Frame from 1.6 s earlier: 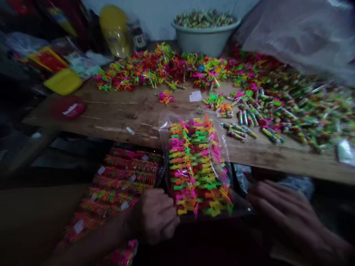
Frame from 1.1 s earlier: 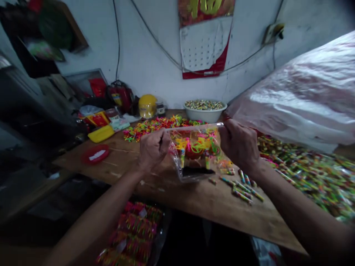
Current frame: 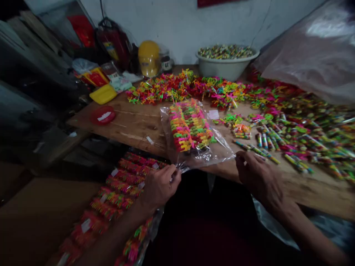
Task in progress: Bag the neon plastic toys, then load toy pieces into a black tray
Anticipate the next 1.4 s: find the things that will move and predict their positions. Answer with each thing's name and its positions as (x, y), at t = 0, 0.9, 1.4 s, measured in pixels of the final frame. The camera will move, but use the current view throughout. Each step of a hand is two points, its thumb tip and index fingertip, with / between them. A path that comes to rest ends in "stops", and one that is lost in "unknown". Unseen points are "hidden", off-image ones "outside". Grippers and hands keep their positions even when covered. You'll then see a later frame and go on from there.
small white paper label: hidden (198, 198) (210, 189)
left hand: (181, 172)/(177, 178) (197, 189)/(200, 182) (195, 181)/(196, 187)
right hand: (239, 159)/(238, 155) (203, 198)/(202, 200) (218, 186)/(216, 189)

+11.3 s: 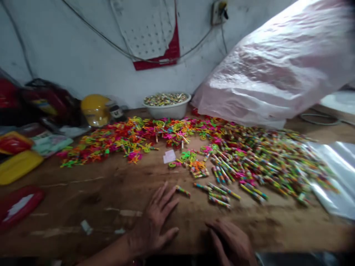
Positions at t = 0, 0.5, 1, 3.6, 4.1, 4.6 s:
left hand: (173, 227)/(180, 200) (155, 176)/(159, 163) (156, 171)/(163, 160) unknown

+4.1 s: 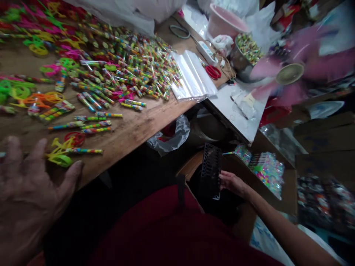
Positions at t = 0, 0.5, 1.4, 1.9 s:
black plastic grid tray: (211, 171) (151, 177) outside outside
yellow-green toy bicycle with candy tube: (61, 153) (61, 153) outside outside
red plastic toy piece: (74, 139) (74, 139) (74, 139) (60, 143)
right hand: (219, 177)/(216, 176) (160, 154)/(154, 148) outside outside

